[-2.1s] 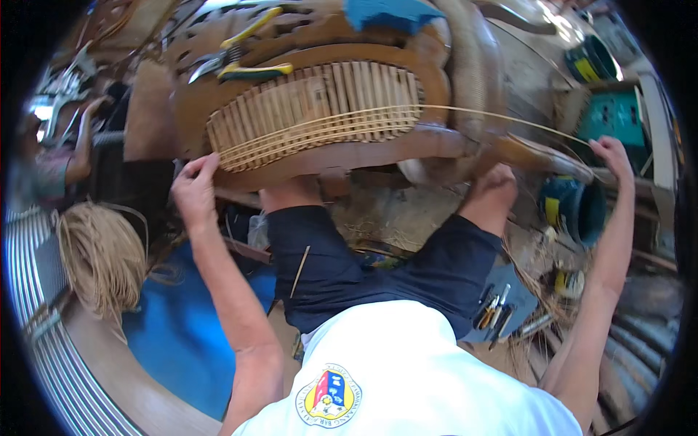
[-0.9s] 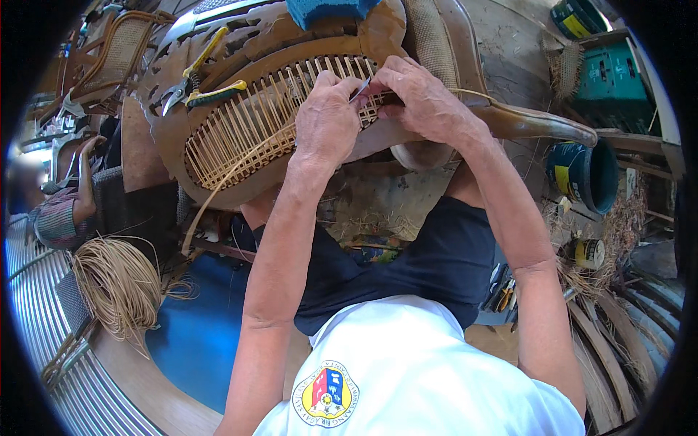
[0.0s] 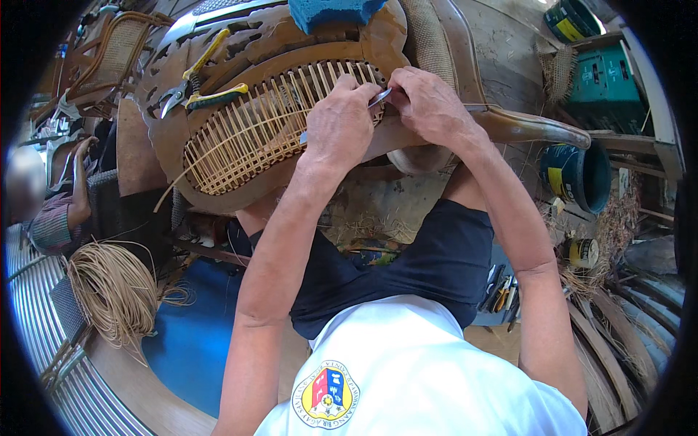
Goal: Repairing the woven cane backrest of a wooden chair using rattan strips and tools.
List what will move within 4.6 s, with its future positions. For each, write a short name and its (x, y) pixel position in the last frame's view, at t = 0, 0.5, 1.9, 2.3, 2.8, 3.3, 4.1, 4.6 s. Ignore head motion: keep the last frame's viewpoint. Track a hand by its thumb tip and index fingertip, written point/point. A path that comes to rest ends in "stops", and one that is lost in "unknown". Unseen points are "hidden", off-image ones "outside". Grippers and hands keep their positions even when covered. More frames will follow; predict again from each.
long thin rattan strip: (297, 112) (375, 103) (345, 112) (360, 104) (444, 89) (393, 105) (381, 129) (453, 94)
small pointed metal weaving tool: (374, 100) (341, 101) (324, 114) (184, 257) (252, 175) (330, 123) (331, 101) (332, 101)
left hand: (376, 105)/(373, 92) (351, 109)/(347, 94) (334, 117)/(322, 123) (198, 241)/(191, 246) (254, 180)/(251, 177) (333, 131)/(328, 121) (324, 104)/(314, 113) (328, 104)/(322, 100)
right hand: (394, 94)/(399, 87) (411, 92)/(410, 81) (369, 118)/(367, 103) (261, 186)/(258, 174) (540, 63)/(531, 53) (391, 74)/(388, 70) (374, 92)/(377, 92) (372, 90)/(378, 89)

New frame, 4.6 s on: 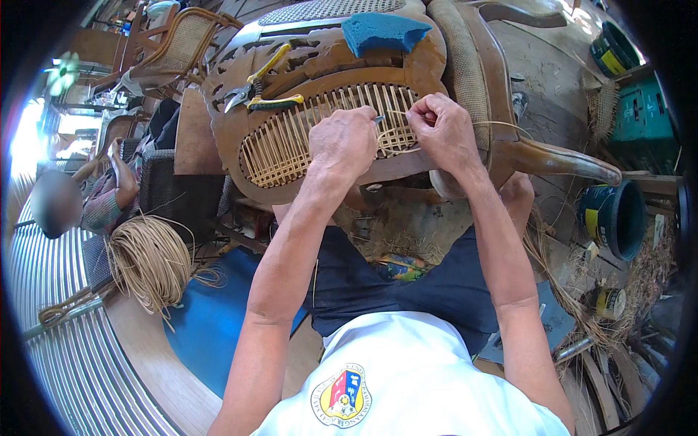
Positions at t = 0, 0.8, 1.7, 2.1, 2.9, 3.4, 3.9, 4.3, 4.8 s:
long thin rattan strip: (485, 122) (483, 122) (479, 121) (480, 121) (376, 131) stops
small pointed metal weaving tool: (376, 120) (375, 117) hidden hidden hidden hidden (348, 125) (349, 140) (284, 155)
left hand: (372, 122)/(368, 119) (373, 121)/(363, 120) (361, 121)/(354, 120) (370, 117)/(355, 124) (255, 187)/(250, 199) (232, 180)/(223, 190) (365, 133)/(348, 142) (361, 142)/(342, 150) (300, 152)/(288, 163)
right hand: (412, 114)/(418, 114) (406, 116)/(408, 115) (397, 116)/(401, 115) (394, 106)/(405, 108) (409, 126)/(407, 122) (395, 140)/(395, 119) (391, 149)/(396, 125) (393, 148)/(400, 127) (405, 154)/(413, 120)

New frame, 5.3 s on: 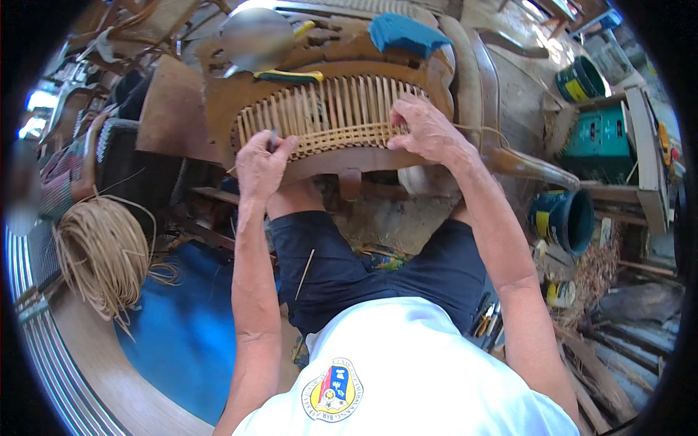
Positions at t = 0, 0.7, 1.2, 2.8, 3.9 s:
long thin rattan strip: (371, 125) (410, 131) (442, 128) (419, 117) (425, 113)
small pointed metal weaving tool: (272, 140) (239, 180) (350, 121) (370, 121) (369, 116)
left hand: (293, 138)/(281, 149) (245, 173)/(237, 189) (346, 124)/(344, 125) (365, 125)/(349, 127) (363, 117)/(355, 116)
right hand: (392, 143)/(401, 122) (399, 115)/(401, 123) (437, 119)/(434, 121) (419, 117)/(419, 114) (425, 112)/(423, 111)

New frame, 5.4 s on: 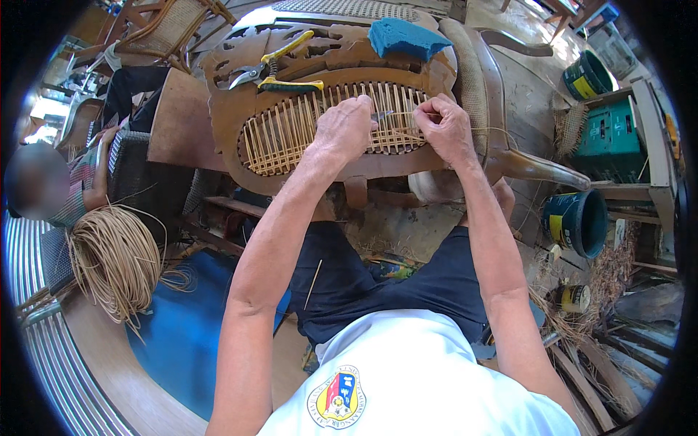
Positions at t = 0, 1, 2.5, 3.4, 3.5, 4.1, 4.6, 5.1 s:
long thin rattan strip: (417, 112) (372, 129) (361, 135) (371, 133) (370, 132) (369, 134) (371, 134) (394, 130)
small pointed metal weaving tool: (376, 116) (274, 161) (331, 131) (329, 130) (331, 129) (258, 155) (263, 161) (203, 198)
left hand: (372, 123)/(364, 116) (273, 166)/(269, 172) (349, 134)/(327, 140) (345, 133)/(324, 144) (344, 134)/(325, 144) (279, 158)/(268, 168) (278, 165)/(266, 169) (221, 189)/(212, 197)
right hand: (416, 111)/(419, 112) (400, 127)/(400, 123) (380, 155)/(369, 115) (385, 152)/(397, 129) (389, 153)/(400, 129) (381, 155)/(390, 128) (381, 155)/(389, 132) (288, 168)/(287, 160)

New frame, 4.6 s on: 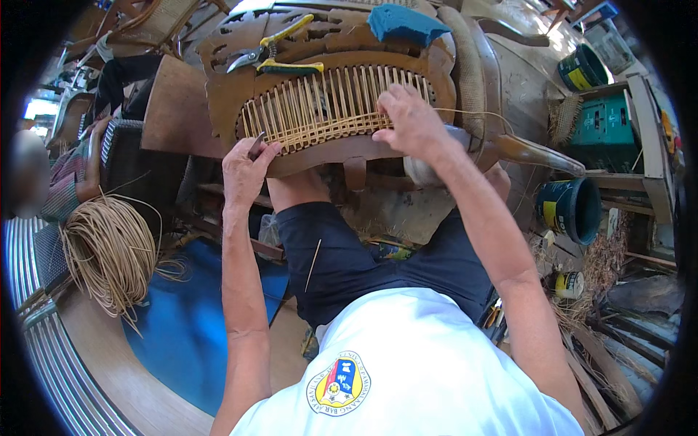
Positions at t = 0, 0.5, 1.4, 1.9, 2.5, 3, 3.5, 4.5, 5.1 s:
long thin rattan strip: (365, 116) (390, 111) (403, 103) (407, 101) (408, 100) (402, 100) (381, 101) (346, 117) (343, 118)
small pointed metal weaving tool: (256, 145) (198, 183) (338, 105) (346, 105) (344, 106) (352, 103) (354, 102) (237, 146) (239, 157)
left hand: (272, 149)/(260, 154) (216, 173)/(207, 182) (330, 108)/(325, 106) (336, 109)/(339, 102) (339, 108)/(326, 110) (346, 105)/(335, 108) (352, 103)/(338, 105) (233, 151)/(228, 161) (235, 161)/(230, 169)
right hand: (376, 137)/(384, 114) (285, 149)/(283, 141) (407, 104)/(407, 103) (412, 100)/(412, 99) (411, 99)/(413, 99) (406, 102)/(407, 103) (383, 101)/(387, 102) (358, 131)/(367, 106) (361, 136)/(371, 113)

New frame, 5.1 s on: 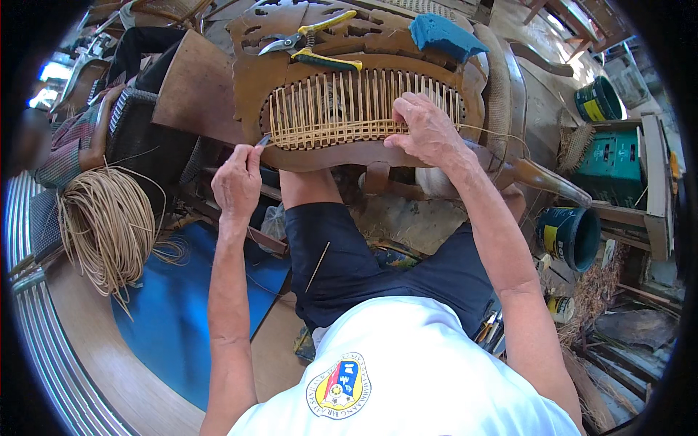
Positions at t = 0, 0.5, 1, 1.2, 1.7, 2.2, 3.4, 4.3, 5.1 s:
long thin rattan strip: (376, 121) (373, 123) (431, 95) (433, 95) (434, 98) (434, 97) (410, 107) (362, 117) (365, 125)
small pointed metal weaving tool: (263, 143) (260, 125) (352, 112) (361, 114) (361, 112) (369, 109) (373, 106) (293, 118) (346, 124)
left hand: (258, 147)/(250, 154) (247, 130)/(238, 136) (343, 113)/(340, 109) (353, 116)/(358, 108) (352, 113)/(346, 110) (362, 108)/(351, 109) (369, 109)/(358, 108) (309, 126)/(289, 118) (341, 130)/(330, 130)
right hand: (390, 142)/(404, 121) (347, 124)/(345, 113) (437, 99)/(436, 100) (438, 100)/(435, 101) (437, 100)/(433, 102) (437, 99)/(435, 101) (417, 107)/(420, 111) (380, 134)/(385, 107) (380, 144)/(385, 121)

